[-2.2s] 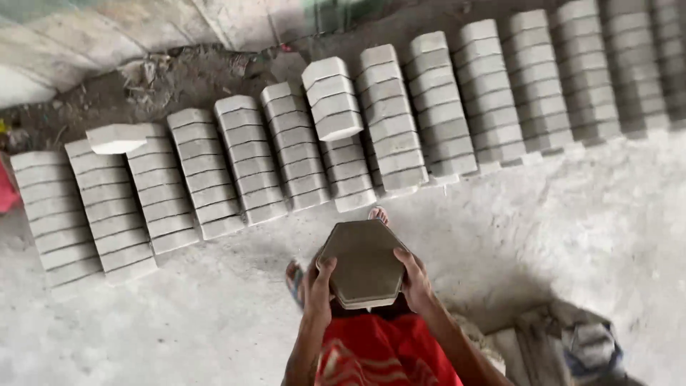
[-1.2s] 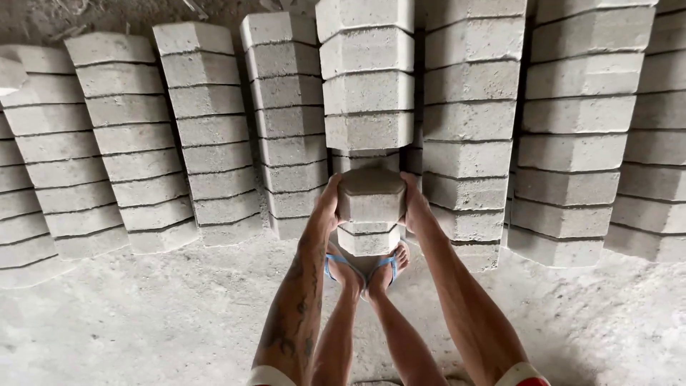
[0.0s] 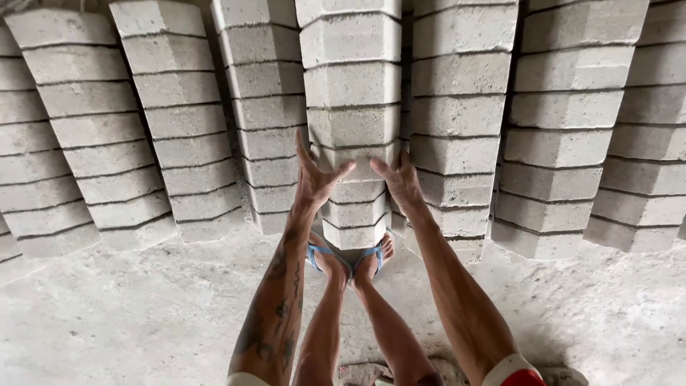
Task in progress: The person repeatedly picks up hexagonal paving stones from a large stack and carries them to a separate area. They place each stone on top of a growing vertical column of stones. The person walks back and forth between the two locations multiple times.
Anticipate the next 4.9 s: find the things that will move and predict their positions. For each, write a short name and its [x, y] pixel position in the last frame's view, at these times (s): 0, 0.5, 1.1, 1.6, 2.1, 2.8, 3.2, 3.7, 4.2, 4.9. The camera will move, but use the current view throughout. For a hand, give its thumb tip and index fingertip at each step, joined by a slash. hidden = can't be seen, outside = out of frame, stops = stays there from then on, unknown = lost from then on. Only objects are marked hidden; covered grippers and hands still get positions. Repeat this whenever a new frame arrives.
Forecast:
left hand: [357, 160]/[297, 125] [355, 162]/[309, 129] [353, 160]/[309, 128] [350, 158]/[306, 129] [341, 179]/[299, 162] outside/[281, 385] outside outside outside outside
right hand: [369, 162]/[395, 150] [368, 167]/[396, 157] [366, 162]/[395, 152] [417, 148]/[393, 146] [412, 176]/[384, 191] [361, 380]/[366, 354] outside outside outside outside

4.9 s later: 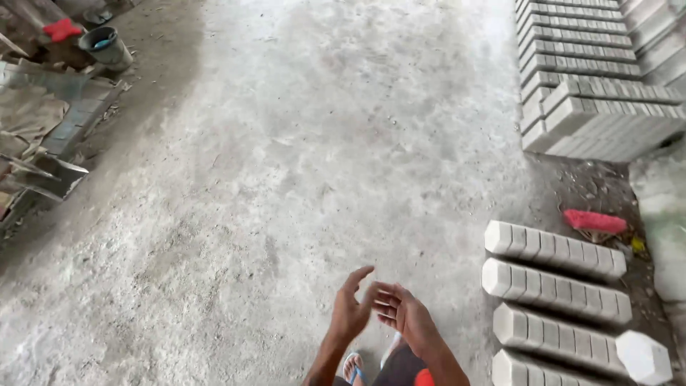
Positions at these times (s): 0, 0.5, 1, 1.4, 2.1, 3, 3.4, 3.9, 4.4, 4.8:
left hand: [376, 283]/[375, 270] [396, 128]/[387, 118] [356, 32]/[364, 51] outside outside outside outside outside outside outside
right hand: [394, 286]/[375, 285] [433, 95]/[401, 111] [364, 48]/[357, 50] outside/[354, 7] outside outside outside outside outside outside

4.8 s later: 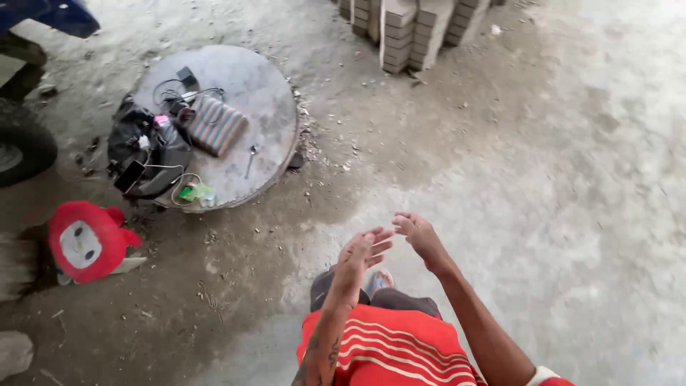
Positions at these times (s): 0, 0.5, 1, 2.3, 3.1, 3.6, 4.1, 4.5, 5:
left hand: [372, 236]/[387, 227] [300, 67]/[309, 70] outside outside outside outside outside outside outside
right hand: [395, 217]/[394, 213] [326, 65]/[322, 71] outside outside outside outside outside outside outside

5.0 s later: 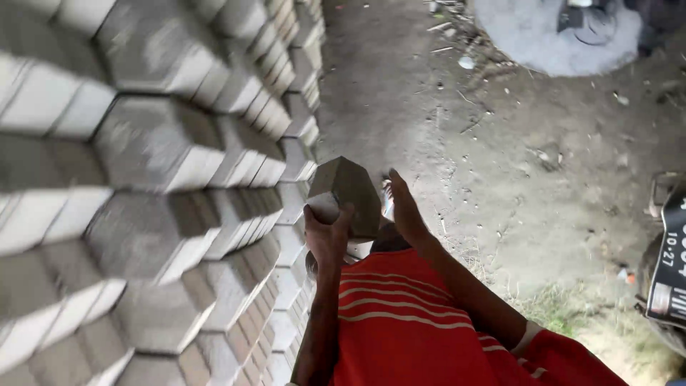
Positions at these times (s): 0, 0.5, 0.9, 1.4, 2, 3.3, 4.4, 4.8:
gray hexagonal paving stone: [344, 199] [419, 51] outside outside outside outside outside outside
left hand: [355, 205]/[314, 201] [428, 40]/[371, 59] outside outside outside outside outside outside
right hand: [387, 189]/[391, 174] [443, 80]/[446, 90] outside outside outside unknown

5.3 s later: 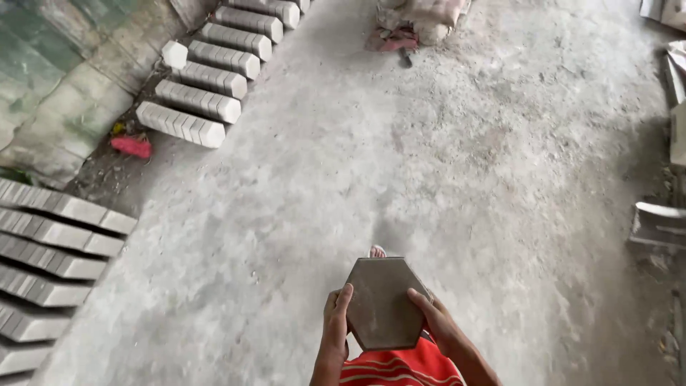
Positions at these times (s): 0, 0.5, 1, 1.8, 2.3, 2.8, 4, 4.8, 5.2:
gray hexagonal paving stone: [383, 302] [348, 114] [322, 7] outside outside outside outside outside outside
left hand: [347, 286]/[351, 298] [320, 115]/[325, 128] [300, 9]/[303, 20] outside outside outside outside/[270, 6] outside outside
right hand: [410, 291]/[402, 292] [363, 90]/[360, 105] outside/[334, 6] outside outside outside outside outside outside

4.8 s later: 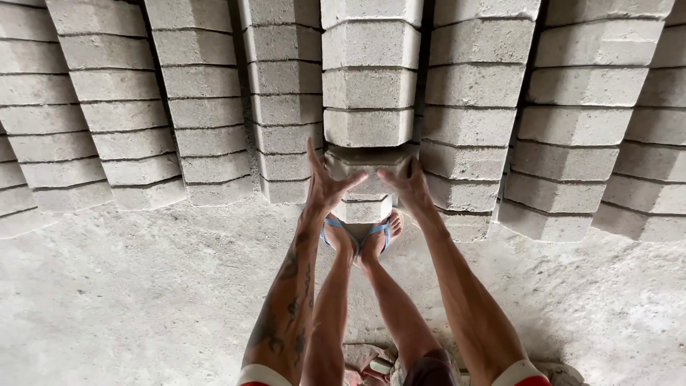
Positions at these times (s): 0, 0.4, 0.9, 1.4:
left hand: [367, 173]/[306, 135] [367, 159]/[308, 124] [331, 160]/[304, 157] [296, 167]/[322, 178]
right hand: [372, 172]/[405, 160] [374, 157]/[407, 148] stops

